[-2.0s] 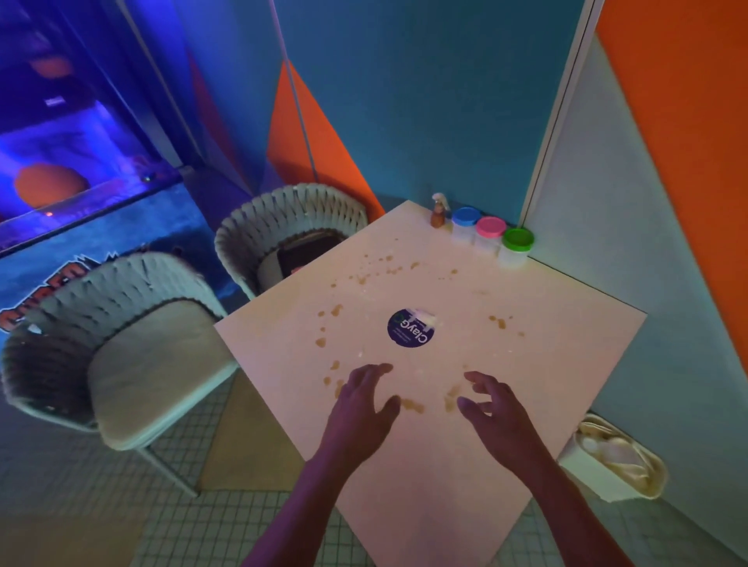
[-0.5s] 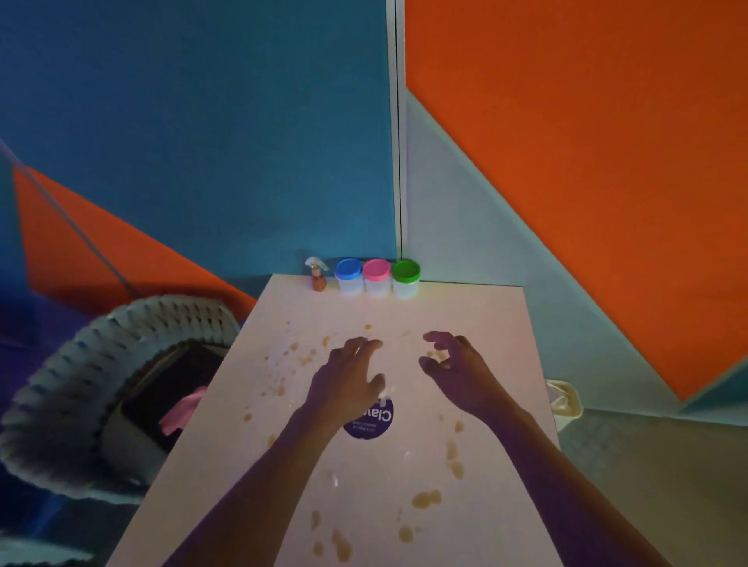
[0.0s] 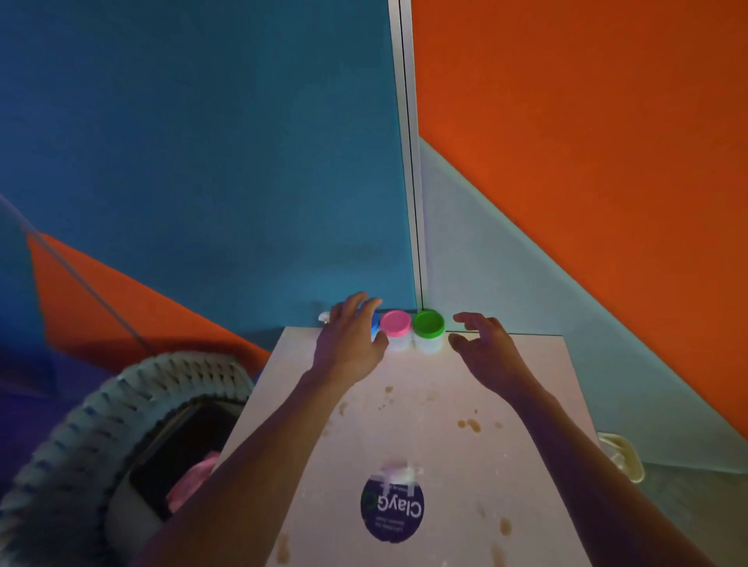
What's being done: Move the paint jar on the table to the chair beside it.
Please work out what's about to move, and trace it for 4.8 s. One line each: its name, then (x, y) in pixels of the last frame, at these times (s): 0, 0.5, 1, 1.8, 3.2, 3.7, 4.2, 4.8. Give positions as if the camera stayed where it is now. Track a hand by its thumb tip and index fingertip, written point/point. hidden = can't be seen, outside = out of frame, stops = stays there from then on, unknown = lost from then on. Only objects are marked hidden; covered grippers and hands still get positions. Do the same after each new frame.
set of three paint jars with blue, pink and green lids: (396, 329) (396, 329) (397, 325) (404, 328) outside outside outside outside
left hand: (383, 330)/(376, 297) (375, 307)/(362, 289) (370, 319)/(363, 311) (349, 326)/(353, 316) outside outside outside outside
right hand: (452, 340)/(454, 319) (433, 310)/(448, 300) (433, 325)/(446, 320) (458, 333)/(468, 319) outside outside outside outside

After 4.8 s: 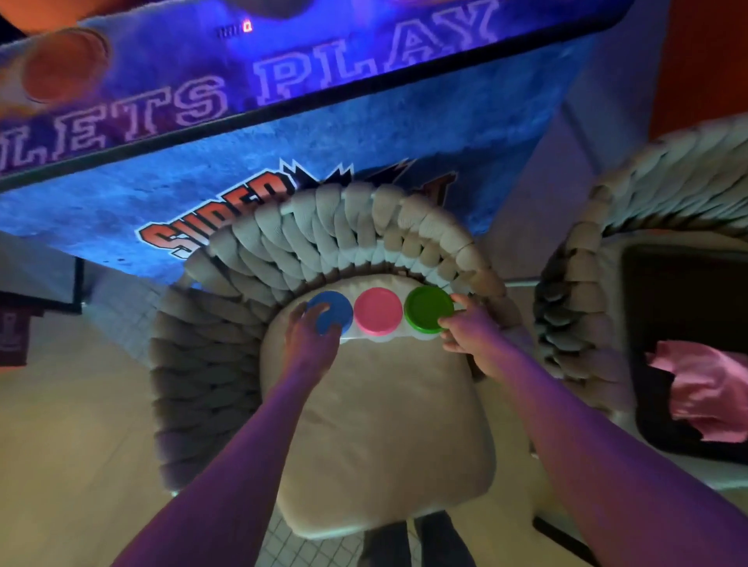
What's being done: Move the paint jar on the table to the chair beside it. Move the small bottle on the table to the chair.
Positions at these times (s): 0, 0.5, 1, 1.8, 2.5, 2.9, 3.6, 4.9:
set of three paint jars with blue, pink and green lids: (379, 313) (369, 297) stops
left hand: (335, 323)/(326, 304) (336, 316)/(325, 290) (342, 334)/(330, 301) (535, 528)/(548, 454) outside outside outside outside
right hand: (439, 321)/(448, 295) (412, 308)/(418, 284) (419, 338)/(439, 318) outside outside unknown

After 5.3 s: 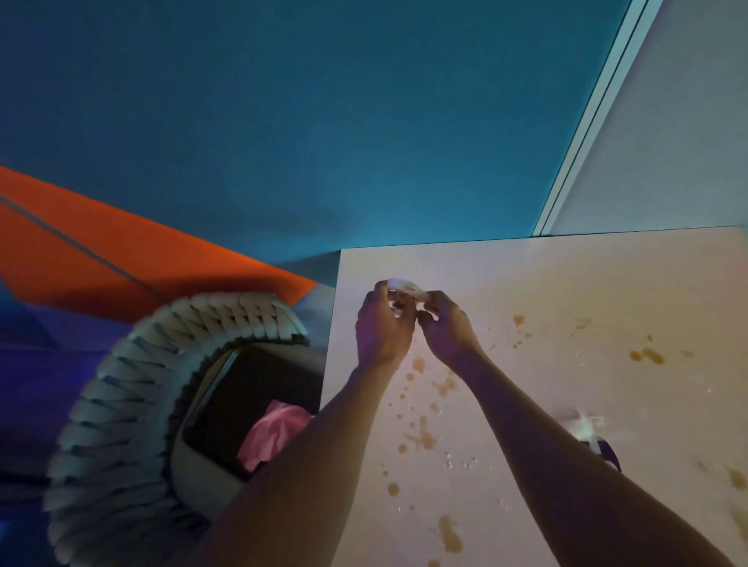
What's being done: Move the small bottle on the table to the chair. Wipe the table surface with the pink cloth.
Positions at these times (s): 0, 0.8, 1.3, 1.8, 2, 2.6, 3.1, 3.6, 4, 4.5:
small orange spray bottle: (403, 298) outside outside outside outside outside outside stops
left hand: (413, 298)/(401, 287) outside/(255, 562) outside outside outside outside outside outside outside outside
right hand: (426, 314)/(419, 302) outside outside outside outside outside outside outside outside outside

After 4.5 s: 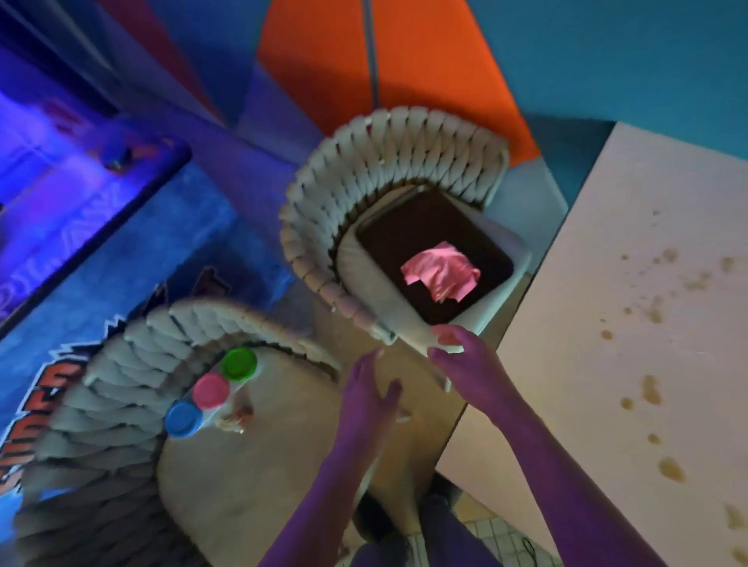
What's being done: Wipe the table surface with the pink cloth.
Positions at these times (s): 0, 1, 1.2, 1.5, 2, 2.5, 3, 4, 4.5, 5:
pink cloth: (441, 271) (441, 271) (441, 271) (439, 274) (444, 266) (461, 235) (550, 299) (741, 473) (727, 464) (669, 389)
left hand: (397, 385)/(379, 351) (437, 246)/(426, 235) (431, 254)/(421, 247) (430, 266)/(411, 261) (426, 258)/(419, 253) (440, 229)/(441, 220) (515, 276)/(517, 266) (725, 421)/(738, 406) (596, 353)/(600, 328) (592, 349)/(600, 325)
right hand: (429, 351)/(431, 331) (475, 235)/(474, 231) (462, 241)/(462, 233) (441, 247)/(450, 238) (452, 237)/(454, 242) (490, 213)/(491, 220) (608, 282)/(606, 295) outside (714, 426)/outside (650, 364)/(684, 351)

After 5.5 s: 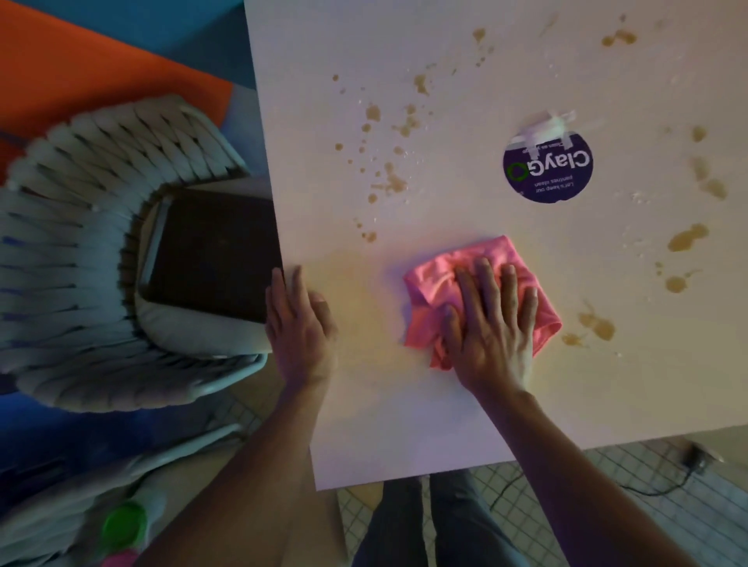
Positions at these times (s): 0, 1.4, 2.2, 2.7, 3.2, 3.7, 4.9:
pink cloth: (480, 302) (415, 329) (478, 219) (389, 191) (427, 195) (371, 226) (442, 295)
left hand: (313, 296)/(299, 274) (304, 321)/(285, 294) (278, 172)/(273, 177) (277, 174)/(271, 175) (276, 172)/(269, 173) (278, 171)/(272, 175) (279, 179)/(277, 192)
right hand: (453, 306)/(469, 271) (383, 331)/(396, 296) (450, 207)/(475, 181) (363, 193)/(373, 165) (397, 196)/(409, 167) (345, 227)/(354, 199) (414, 278)/(435, 260)

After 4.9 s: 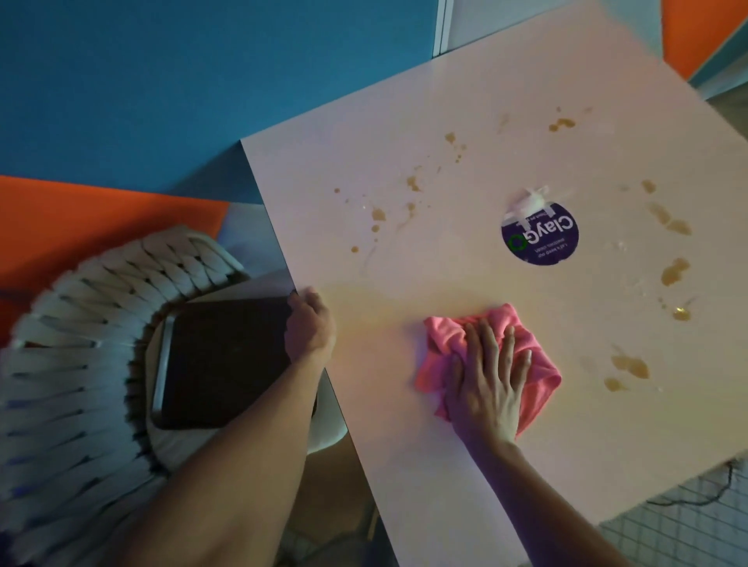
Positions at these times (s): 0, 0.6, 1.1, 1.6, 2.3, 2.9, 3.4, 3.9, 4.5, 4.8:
pink cloth: (489, 368) (434, 227) (383, 245) (384, 188) (384, 225) (355, 303) (351, 323) (341, 285) (322, 208) (384, 186)
left hand: (309, 289)/(303, 299) (280, 214)/(279, 229) (278, 215)/(277, 226) (280, 214)/(279, 225) (279, 216)/(279, 225) (272, 251)/(291, 257) (356, 316)/(336, 287) (361, 268)/(343, 249) (334, 179)/(306, 176) (406, 167)/(387, 152)
right hand: (460, 358)/(470, 334) (411, 216)/(428, 195) (358, 249)/(365, 223) (357, 184)/(368, 167) (356, 221)/(369, 201) (327, 314)/(326, 288) (398, 298)/(403, 266) (457, 228)/(459, 204) (460, 214)/(458, 186) (465, 212)/(457, 185)

